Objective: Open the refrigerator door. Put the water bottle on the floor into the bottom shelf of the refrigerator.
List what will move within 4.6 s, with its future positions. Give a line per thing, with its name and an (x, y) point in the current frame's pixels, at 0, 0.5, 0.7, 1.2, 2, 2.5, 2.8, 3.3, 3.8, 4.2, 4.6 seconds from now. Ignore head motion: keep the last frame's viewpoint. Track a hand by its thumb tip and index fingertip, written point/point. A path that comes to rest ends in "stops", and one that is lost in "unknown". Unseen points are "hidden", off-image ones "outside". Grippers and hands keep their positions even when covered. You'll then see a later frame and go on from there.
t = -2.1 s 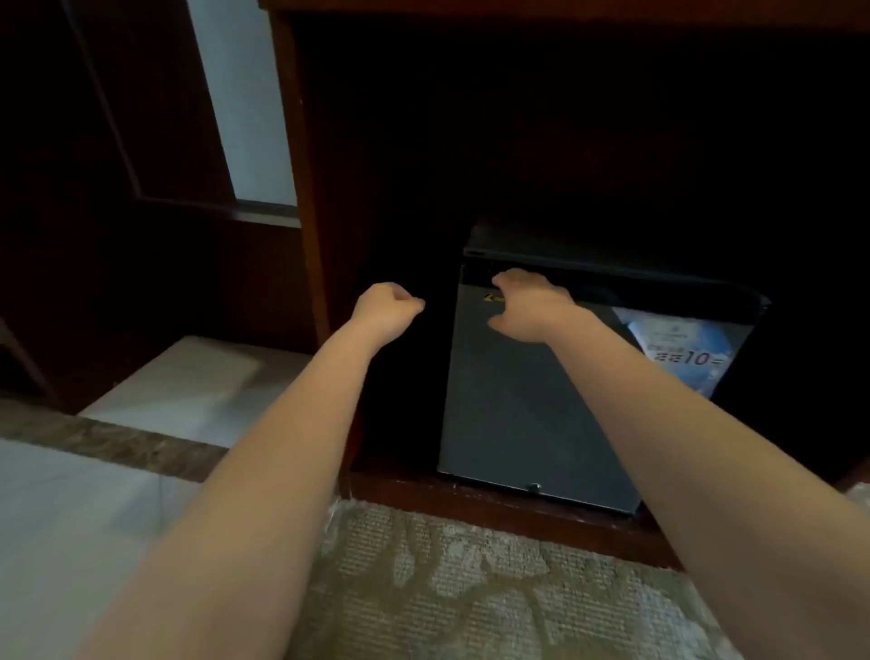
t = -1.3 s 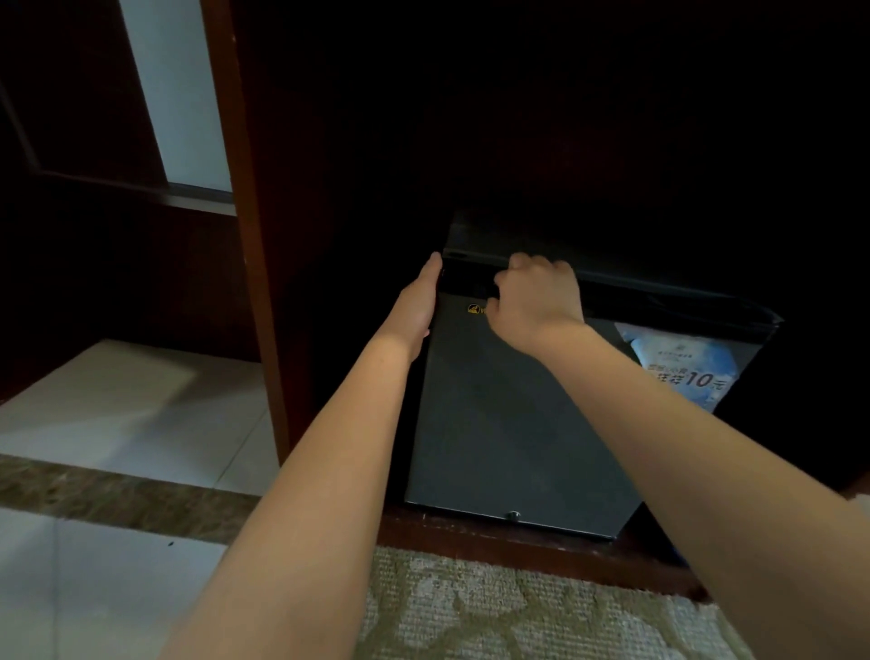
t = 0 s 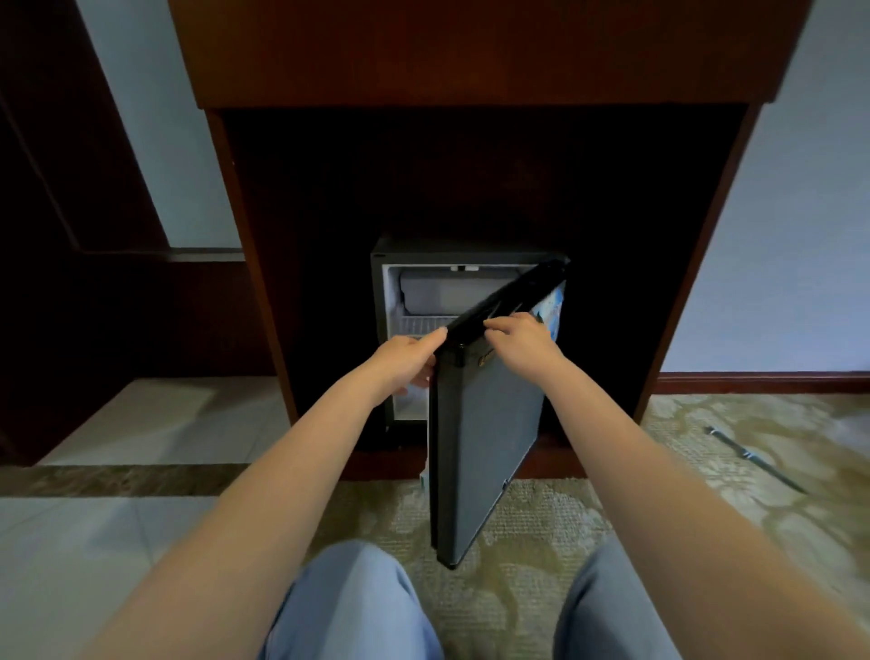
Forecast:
mini refrigerator door: (492, 415) (561, 455) (598, 449) (638, 415) (658, 379) stops
water bottle with red label: hidden hidden hidden hidden hidden outside outside outside outside (799, 649) (783, 623)
left hand: (445, 326)/(445, 364) (569, 341)/(575, 391) (633, 349)/(640, 401) (716, 329)/(694, 356) (713, 331)/(697, 348) (684, 417)/(664, 428) (790, 546)/(765, 553) outside (766, 626)/(743, 615) (782, 649)/(732, 580) outside/(783, 608)
right hand: (490, 331)/(481, 322) (598, 363)/(614, 344) (661, 368)/(678, 349) (789, 357)/(797, 335) (775, 360)/(767, 344) (715, 457)/(705, 455) (788, 605)/(782, 607) outside outside (812, 618)/(827, 626) (827, 587)/(827, 585)

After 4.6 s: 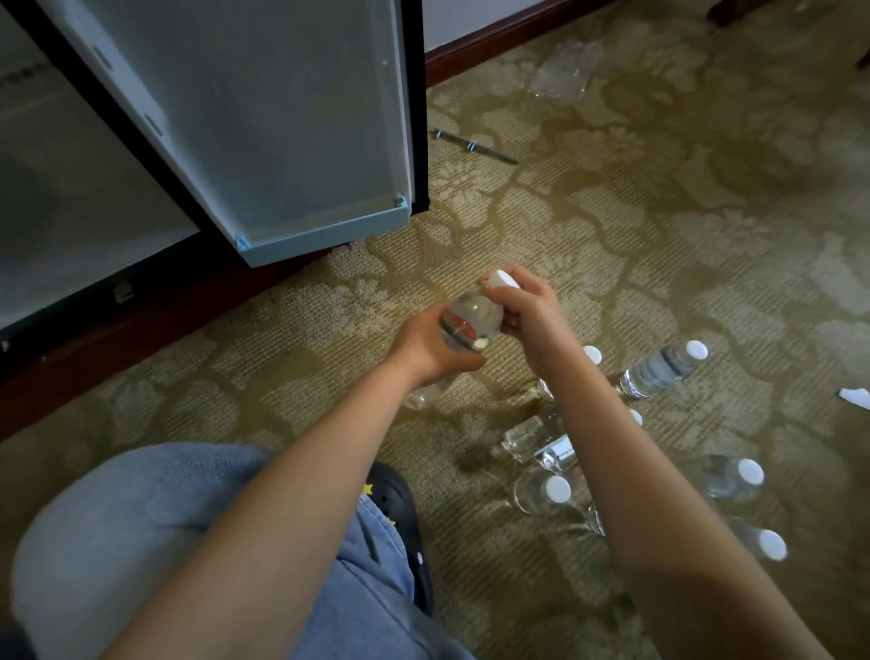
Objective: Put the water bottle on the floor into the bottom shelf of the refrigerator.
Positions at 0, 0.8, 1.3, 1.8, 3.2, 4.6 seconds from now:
water bottle with red label: (459, 336) (450, 356) (392, 293) outside outside outside
clear water bottle with white cap: (575, 369) (570, 370) (472, 301) (58, 268) outside (9, 222)
left hand: (486, 358)/(465, 315) (477, 375)/(453, 339) (435, 301)/(397, 278) outside outside (2, 258)/outside
right hand: (480, 287)/(481, 284) (561, 347)/(573, 349) (473, 252)/(484, 258) (23, 130)/(118, 115) outside (4, 230)/(25, 209)

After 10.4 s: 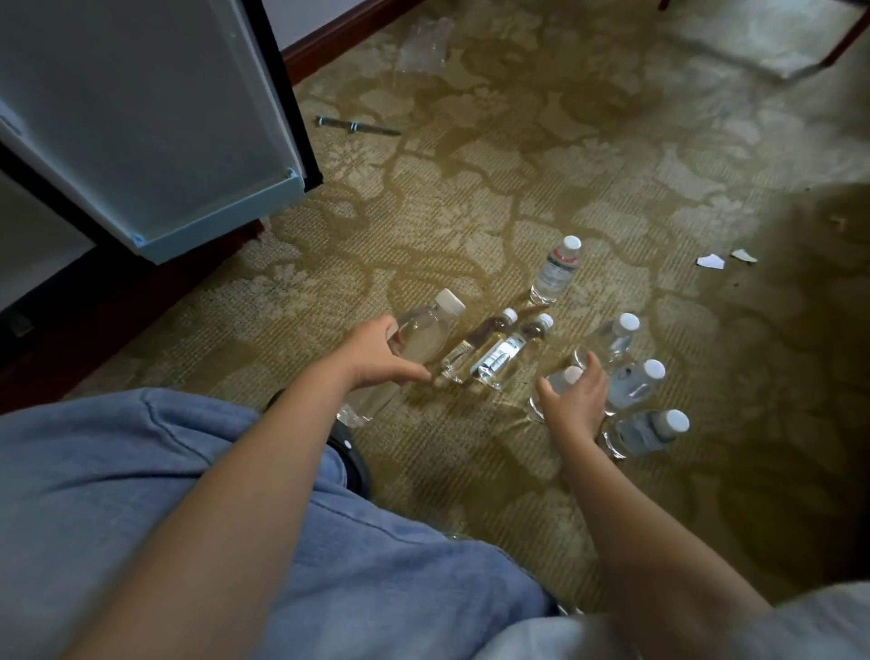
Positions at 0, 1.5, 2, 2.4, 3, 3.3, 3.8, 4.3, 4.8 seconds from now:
clear water bottle with white cap: (401, 357) (157, 164) outside outside outside outside outside outside outside
water bottle with red label: (555, 391) (263, 139) outside outside outside outside outside outside outside
left hand: (432, 374)/(402, 327) (201, 176)/(138, 153) outside outside outside outside outside outside outside
right hand: (540, 377)/(588, 356) (251, 81)/(280, 60) outside outside outside outside outside outside outside

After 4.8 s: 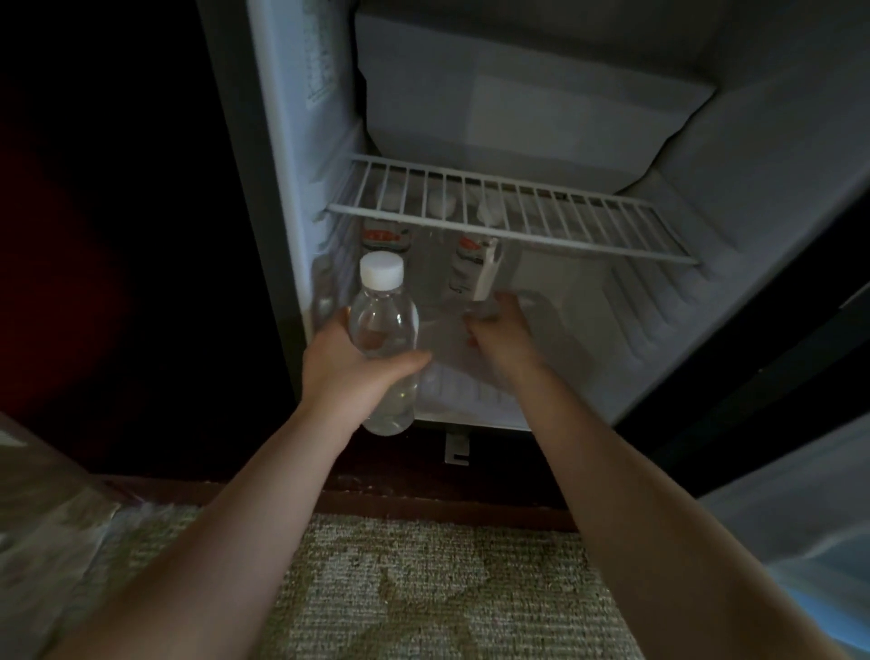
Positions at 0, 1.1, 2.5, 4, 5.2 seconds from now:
clear water bottle with white cap: (385, 344) (532, 299) (525, 277) stops
left hand: (431, 354)/(391, 316) (393, 356)/(387, 367) (422, 394)/(408, 418) unknown
right hand: (460, 313)/(479, 298) (487, 337)/(525, 324) (477, 381)/(480, 387) unknown

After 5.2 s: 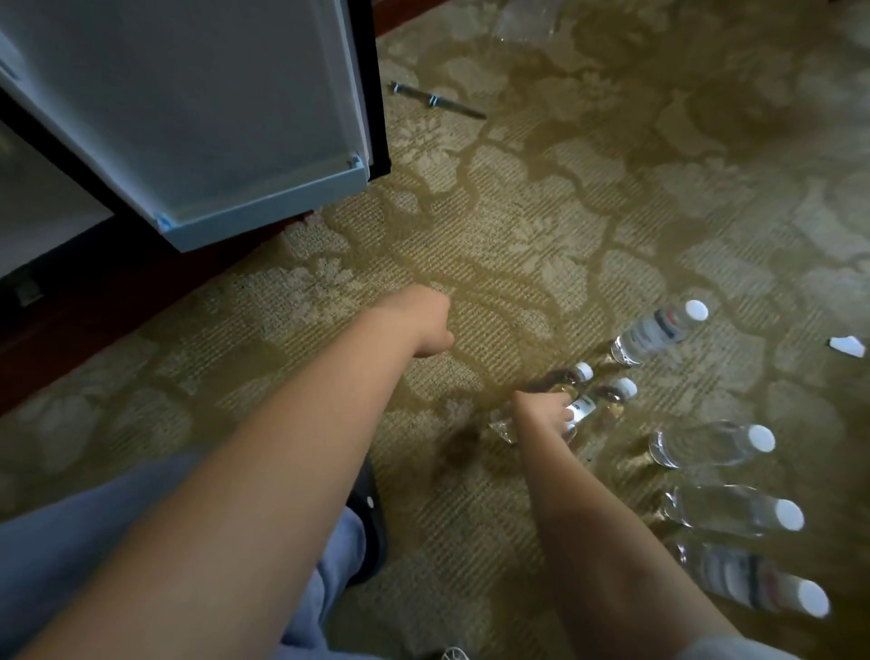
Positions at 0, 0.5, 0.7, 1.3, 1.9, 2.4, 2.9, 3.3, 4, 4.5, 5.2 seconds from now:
water bottle with red label: (541, 397) (539, 392) (516, 374) (443, 367) (425, 388) (437, 402) (400, 358) (229, 261) outside outside outside
water bottle with red label: (587, 414) (587, 414) (587, 414) (587, 414) (587, 414) (570, 412) (474, 339) (368, 226) outside outside outside
left hand: (447, 329)/(434, 319) (427, 354)/(415, 350) (432, 360)/(417, 363) (483, 321)/(434, 318) (465, 349)/(429, 335) (483, 367)/(443, 342) (442, 305)/(400, 292) (189, 125)/(159, 149) unknown
right hand: (523, 398)/(560, 401) (510, 391)/(573, 400) (498, 367)/(534, 372) (428, 437)/(460, 350) (564, 420)/(603, 412) (535, 412)/(572, 427) (443, 378)/(456, 353) (314, 274)/(342, 233) outside outside outside

